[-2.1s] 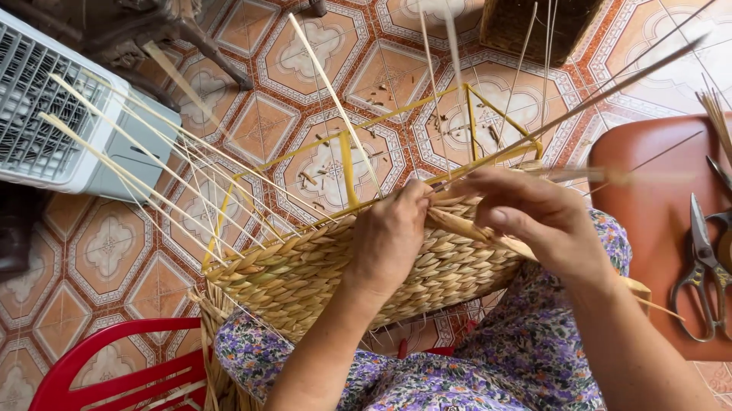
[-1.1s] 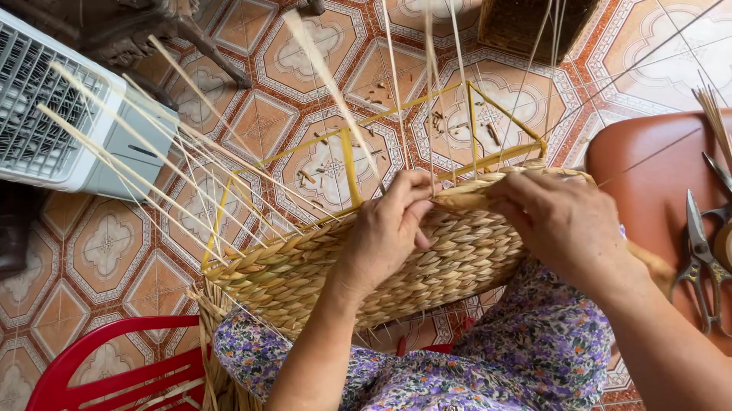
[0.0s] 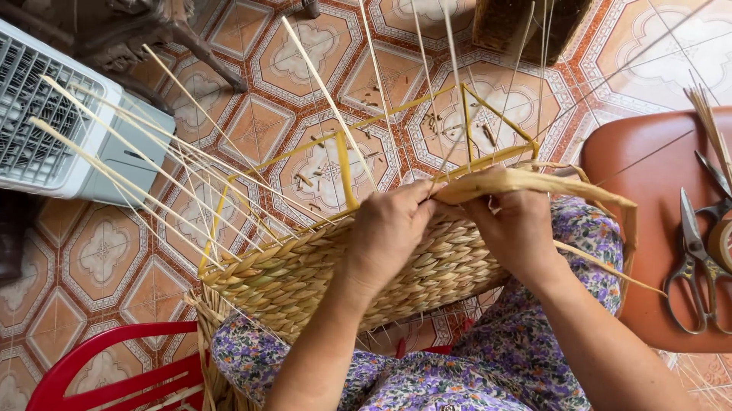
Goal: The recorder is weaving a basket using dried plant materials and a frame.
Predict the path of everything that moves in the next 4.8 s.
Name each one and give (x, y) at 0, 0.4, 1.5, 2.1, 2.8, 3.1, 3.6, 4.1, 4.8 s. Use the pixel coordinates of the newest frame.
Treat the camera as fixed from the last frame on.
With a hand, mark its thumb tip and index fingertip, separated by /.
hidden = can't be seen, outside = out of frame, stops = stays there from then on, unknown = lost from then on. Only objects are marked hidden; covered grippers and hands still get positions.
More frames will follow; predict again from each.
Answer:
long thick dried plant strand: (538, 183) (560, 182) (572, 173) (601, 176) (613, 195) (620, 190) (597, 195) (553, 218) (544, 127)
left hand: (441, 206)/(444, 193) (429, 204)/(432, 174) (436, 202)/(425, 184) (451, 188)/(439, 189) (454, 191)/(452, 188) (461, 193)/(466, 178) (425, 201)/(404, 198) (462, 210)/(454, 178) (447, 181)/(449, 175)
right hand: (464, 193)/(461, 181) (470, 187)/(472, 168) (488, 224)/(513, 202) (490, 197)/(486, 184) (499, 203)/(491, 188) (495, 191)/(505, 176) (491, 240)/(501, 219) (563, 247)/(554, 221) (510, 162)/(496, 157)

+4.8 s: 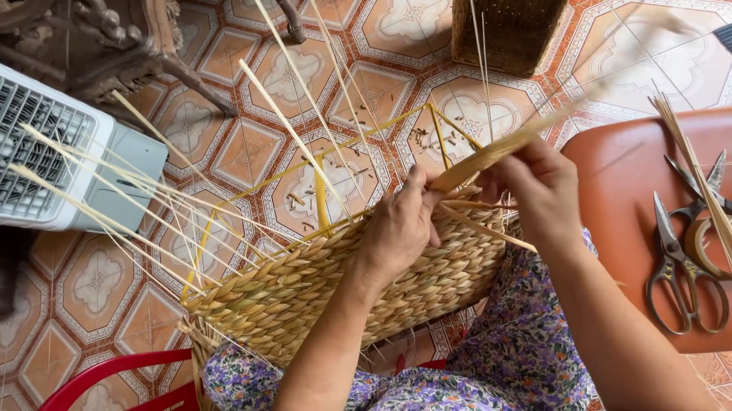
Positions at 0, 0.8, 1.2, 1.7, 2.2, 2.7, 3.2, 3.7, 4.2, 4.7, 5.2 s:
woven basket on yellow wire frame: (343, 274) (343, 276) (338, 276) (335, 282) (332, 282) (337, 281) (335, 281) (339, 279) (335, 278) (336, 282) (329, 282)
long thick dried plant strand: (526, 135) (520, 189) (569, 171) (585, 197) (600, 245) (574, 216) (589, 247) (606, 228) (552, 177) (556, 179) (615, 147)
left hand: (435, 190)/(437, 184) (458, 192)/(467, 184) (450, 197)/(444, 178) (457, 184)/(451, 184) (451, 180)/(449, 179) (457, 180)/(467, 175) (465, 180)/(454, 171) (477, 189)/(476, 176) (467, 185)/(467, 180) (462, 185)/(461, 185) (453, 183)/(452, 179)
right hand: (495, 170)/(481, 165) (519, 194)/(529, 185) (486, 233)/(503, 199) (501, 194)/(502, 183) (505, 177)/(485, 186) (502, 182)/(511, 173) (490, 232)/(496, 213) (507, 177)/(510, 176) (534, 183)/(534, 171) (538, 189)/(552, 194) (668, 127)/(678, 107)

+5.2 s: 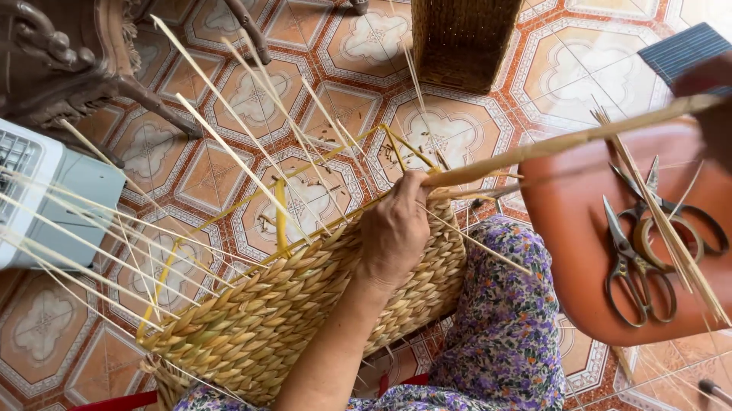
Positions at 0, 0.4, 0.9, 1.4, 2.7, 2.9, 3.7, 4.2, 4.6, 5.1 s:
woven basket on yellow wire frame: (309, 295) (309, 290) (312, 288) (312, 291) (312, 294) (313, 295) (317, 294) (327, 282) (320, 289) (330, 284)
long thick dried plant strand: (572, 139) (597, 155) (604, 273) (577, 240) (434, 180) (448, 157) (475, 99) (531, 82) (519, 79) (376, 97)
left hand: (424, 185)/(423, 181) (436, 197)/(437, 189) (430, 213)/(443, 196) (437, 211)/(432, 197) (435, 212)/(424, 199) (426, 211)/(418, 189) (439, 207)/(417, 187) (417, 194)/(411, 179) (465, 166)/(446, 144) (438, 149)/(440, 144)
right hand: (618, 117)/(626, 98) (639, 111)/(613, 117) (497, 183)/(498, 183) (458, 181)/(436, 168) (461, 116)/(468, 106) (455, 116)/(459, 139) (460, 116)/(464, 114) (585, 43)/(593, 37) (533, 96)/(546, 85) (459, 174)/(460, 164)

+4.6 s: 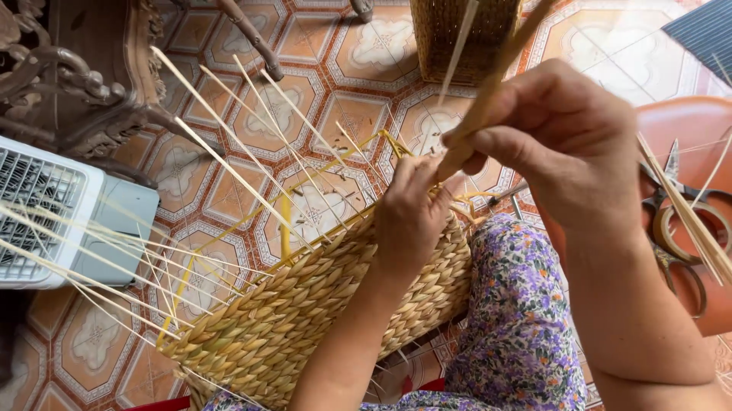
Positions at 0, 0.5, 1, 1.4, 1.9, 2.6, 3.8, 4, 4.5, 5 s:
woven basket on yellow wire frame: (320, 303) (328, 297) (324, 287) (318, 286) (318, 290) (321, 289) (316, 288) (318, 289) (315, 287) (314, 295)
long thick dried plant strand: (486, 100) (374, 118) (606, 240) (594, 207) (562, 167) (557, 151) (545, 157) stops
left hand: (455, 180)/(437, 158) (426, 165)/(431, 158) (463, 200)/(458, 173) (418, 195)/(419, 177) (418, 197)/(412, 185) (412, 193)/(406, 179) (408, 187)/(405, 186) (412, 190)/(408, 189) (407, 204)/(406, 200) (431, 209)/(424, 184)
right hand: (498, 116)/(510, 105) (453, 187)/(455, 176) (429, 171)/(429, 159) (445, 172)/(432, 164) (443, 187)/(432, 171) (433, 189)/(425, 179) (450, 181)/(450, 176) (426, 188)/(420, 166) (443, 182)/(450, 165) (446, 223)/(443, 212)

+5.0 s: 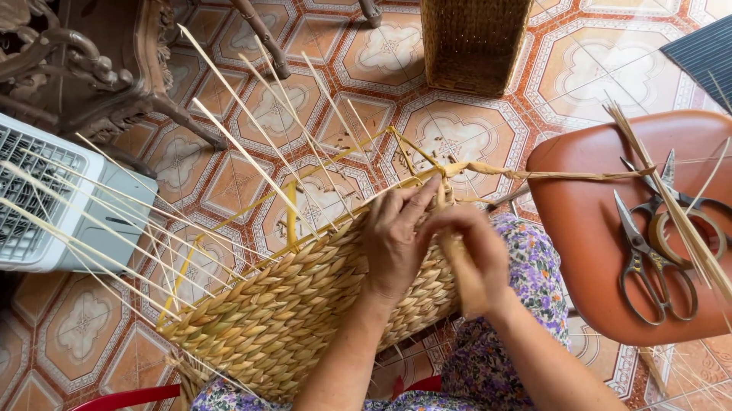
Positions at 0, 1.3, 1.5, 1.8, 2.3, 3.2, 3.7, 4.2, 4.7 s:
woven basket on yellow wire frame: (320, 291) (317, 286) (315, 285) (315, 284) (323, 279) stops
long thick dried plant strand: (549, 175) (572, 79) (386, 220) (491, 267) (344, 239) (312, 290) (318, 277) (344, 238) (411, 274)
left hand: (441, 213)/(435, 189) (411, 205)/(415, 190) (412, 189)/(408, 171) (418, 180)/(411, 177) (401, 201)/(391, 176) (392, 205)/(386, 204) (450, 224)/(408, 208) (357, 169)/(383, 172) (426, 201)/(425, 191)
right hand: (456, 227)/(454, 216) (435, 168)/(430, 154) (429, 170)/(428, 155) (428, 163)/(423, 159) (425, 176)/(423, 168) (431, 163)/(432, 158) (443, 153)/(440, 138) (417, 175)/(415, 168) (414, 171)/(411, 165)

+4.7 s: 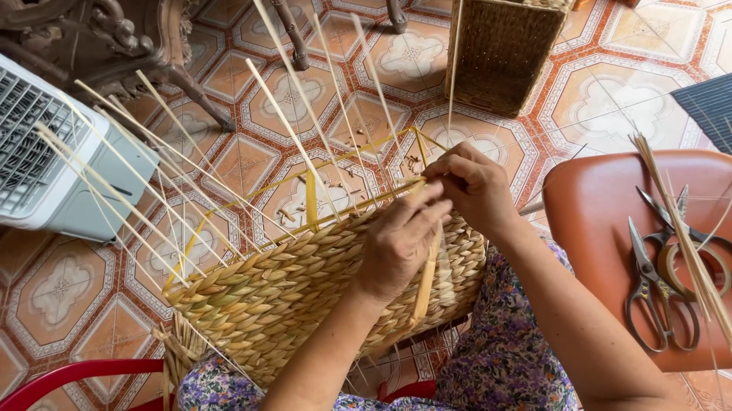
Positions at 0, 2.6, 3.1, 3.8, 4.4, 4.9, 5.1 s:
woven basket on yellow wire frame: (329, 274) (363, 234) (317, 259) (326, 279) (325, 283) (328, 278) (332, 274)
long thick dried plant strand: (426, 280) (449, 287) (431, 211) (416, 276) (428, 278) (401, 195) (389, 182)
yellowish dried plant strand: hidden (134, 391) (295, 330) (303, 269) (271, 269) hidden hidden
left hand: (445, 210)/(445, 200) outside (222, 358)/(231, 335) (434, 193)/(428, 180) (428, 182)/(416, 180) (387, 210)/(400, 185) (383, 188)/(385, 182)
right hand: (433, 180)/(431, 173) (491, 259)/(471, 239) (376, 308)/(370, 299) (439, 165)/(443, 157) (439, 198)/(443, 186) (454, 135)/(448, 134) (413, 185)/(405, 165)

